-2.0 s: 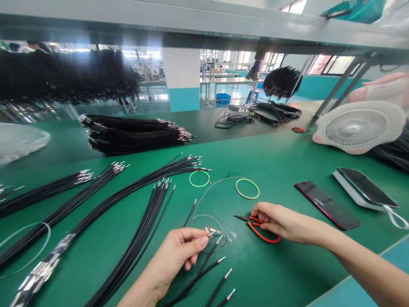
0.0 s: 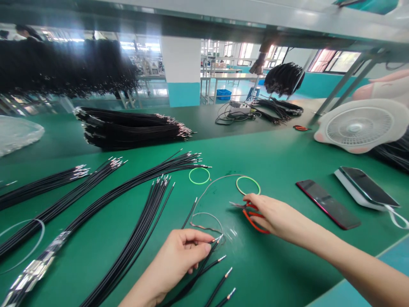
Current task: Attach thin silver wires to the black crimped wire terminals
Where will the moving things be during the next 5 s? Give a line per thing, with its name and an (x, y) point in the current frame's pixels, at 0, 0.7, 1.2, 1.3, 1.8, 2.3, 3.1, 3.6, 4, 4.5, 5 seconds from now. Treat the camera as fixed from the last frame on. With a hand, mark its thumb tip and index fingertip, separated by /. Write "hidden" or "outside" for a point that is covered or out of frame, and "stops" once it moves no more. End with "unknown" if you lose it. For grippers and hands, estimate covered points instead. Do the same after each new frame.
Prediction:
orange-handled scissors: (253, 216) (263, 211) stops
left hand: (214, 241)/(214, 241) (207, 240)/(213, 246) (208, 238)/(209, 248) (208, 237)/(208, 247) (209, 236)/(207, 245) (210, 241)/(213, 241) (211, 242)/(216, 243) (213, 245)/(218, 249) (213, 244)/(218, 251) (211, 242)/(214, 248) (212, 242)/(214, 245)
right hand: (252, 213)/(241, 204) (209, 235)/(217, 247) (213, 244)/(215, 245) (213, 245)/(216, 245) (218, 236)/(215, 243) (217, 238)/(213, 237) (218, 238)/(217, 239) (217, 237)/(219, 242) (218, 239)/(219, 244) (219, 240)/(216, 242) (218, 245)/(212, 238)

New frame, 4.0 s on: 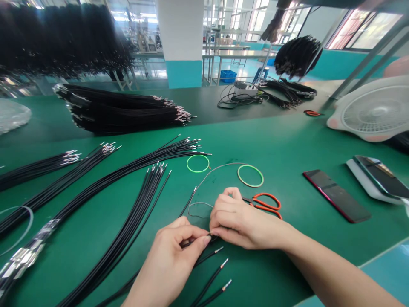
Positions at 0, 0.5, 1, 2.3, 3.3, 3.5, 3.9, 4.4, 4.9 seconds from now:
black wire with crimped terminal: (206, 236) (205, 235) (207, 232) (203, 232) (203, 230) (202, 231) (201, 223) (203, 228) (205, 233)
left hand: (209, 234)/(214, 241) (207, 231)/(210, 237) (208, 232)/(210, 235) (206, 233)/(205, 235) (203, 232)/(206, 231) (205, 231)/(207, 234) (199, 225)/(201, 223) (203, 227)/(196, 222) (205, 229)/(197, 227)
right hand: (215, 230)/(215, 234) (215, 231)/(212, 232) (214, 236)/(207, 229) (210, 212)/(212, 235) (210, 211)/(212, 236) (205, 220)/(212, 236) (208, 223)/(204, 217) (205, 230)/(207, 224) (208, 230)/(209, 228)

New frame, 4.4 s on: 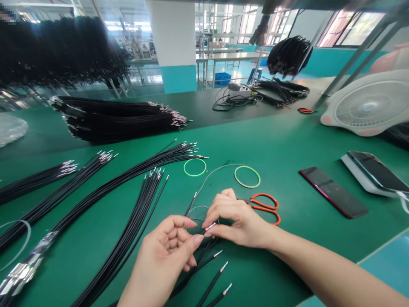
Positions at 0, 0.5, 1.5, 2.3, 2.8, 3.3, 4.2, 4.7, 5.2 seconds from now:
left hand: (202, 232)/(195, 227) (204, 234)/(196, 231) (202, 231)/(201, 234) (205, 234)/(202, 241) (207, 234)/(203, 244) (209, 243)/(202, 250) (205, 234)/(202, 254) stops
right hand: (204, 234)/(206, 228) (207, 234)/(208, 232) (205, 214)/(210, 234) (202, 222)/(216, 237) (212, 208)/(213, 242) (205, 229)/(216, 249) (207, 241)/(210, 238) (209, 243)/(206, 231) (218, 242)/(206, 234)

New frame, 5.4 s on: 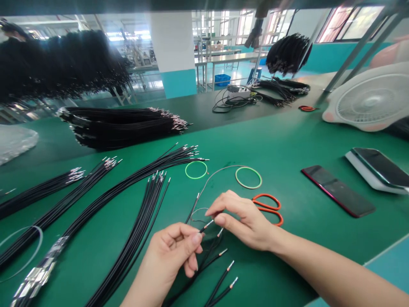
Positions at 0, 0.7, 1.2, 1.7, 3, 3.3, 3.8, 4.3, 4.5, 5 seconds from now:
black wire with crimped terminal: (201, 231) (206, 231) (206, 231) (209, 249) (200, 252) (200, 252) (200, 252) (200, 252) hidden hidden
black wire with crimped terminal: (192, 210) (192, 210) (192, 210) (192, 210) (186, 212) (188, 206) (194, 222) (200, 209) (190, 214) (187, 214)
thin silver wire: (197, 200) (196, 201) (196, 200) (192, 208) (197, 204) (196, 203) (198, 199) (200, 193) (197, 196) (197, 199)
left hand: (203, 231)/(200, 241) (209, 232)/(211, 247) (210, 230)/(211, 247) (201, 247)/(207, 266) (178, 222)/(179, 226) (183, 218)/(187, 216) (202, 220)/(205, 217) (204, 208)/(198, 201) (202, 209)/(202, 211) (200, 208)/(199, 220)
right hand: (216, 223)/(209, 219) (210, 221)/(216, 230) (210, 220)/(216, 229) (216, 204)/(214, 215) (221, 183)/(222, 188) (212, 195)/(213, 201) (206, 214)/(205, 217) (212, 205)/(213, 211) (208, 213)/(210, 218) (207, 218)/(207, 212)

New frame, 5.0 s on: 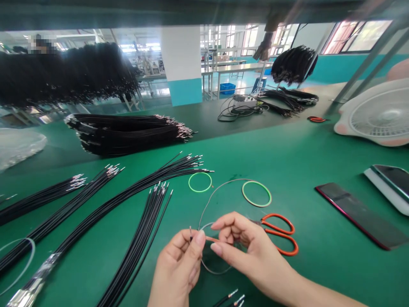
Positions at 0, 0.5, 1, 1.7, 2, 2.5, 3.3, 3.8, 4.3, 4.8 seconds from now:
black wire with crimped terminal: (191, 239) (189, 236) (193, 235) (209, 240) stops
left hand: (205, 228)/(203, 240) (201, 226)/(201, 243) (204, 228)/(204, 247) (214, 240)/(204, 229) (212, 243)/(201, 235) (212, 245)/(202, 235) (213, 243)/(208, 233) (212, 241)/(204, 234) (214, 240)/(209, 233) (215, 239)/(211, 232)
right hand: (213, 242)/(213, 232) (217, 244)/(214, 245) (216, 239)/(204, 236) (213, 240)/(220, 248) (214, 236)/(220, 246) (215, 234)/(221, 244) (215, 236)/(222, 245) (214, 238)/(221, 249) (215, 236)/(222, 246) (215, 235)/(223, 244)

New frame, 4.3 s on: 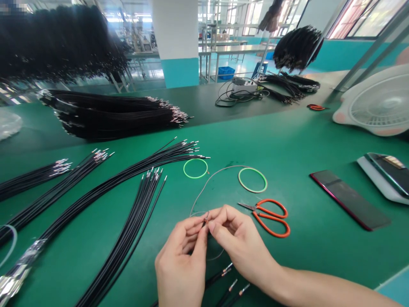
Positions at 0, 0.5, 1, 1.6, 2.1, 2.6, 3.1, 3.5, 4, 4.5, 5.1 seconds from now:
black wire with crimped terminal: (204, 224) (205, 224) (203, 223) (202, 220) (203, 224) (215, 237) (218, 237) (217, 240) (217, 237) (215, 235) (214, 233)
left hand: (207, 224)/(203, 218) (208, 223)/(205, 217) (208, 222)/(205, 219) (205, 218)/(203, 220) (207, 225)/(196, 212) (200, 241)/(215, 245) (206, 241)/(220, 237) (204, 243)/(221, 238) (208, 242)/(221, 240) (208, 240)/(215, 248) (221, 229)/(218, 231)
right hand: (209, 221)/(216, 230) (209, 220)/(217, 228) (206, 221)/(214, 227) (205, 218)/(207, 224) (215, 220)/(203, 213) (213, 208)/(219, 237) (213, 223)/(224, 234) (212, 225)/(222, 235) (212, 225)/(221, 236) (212, 222)/(218, 236) (229, 210)/(226, 216)

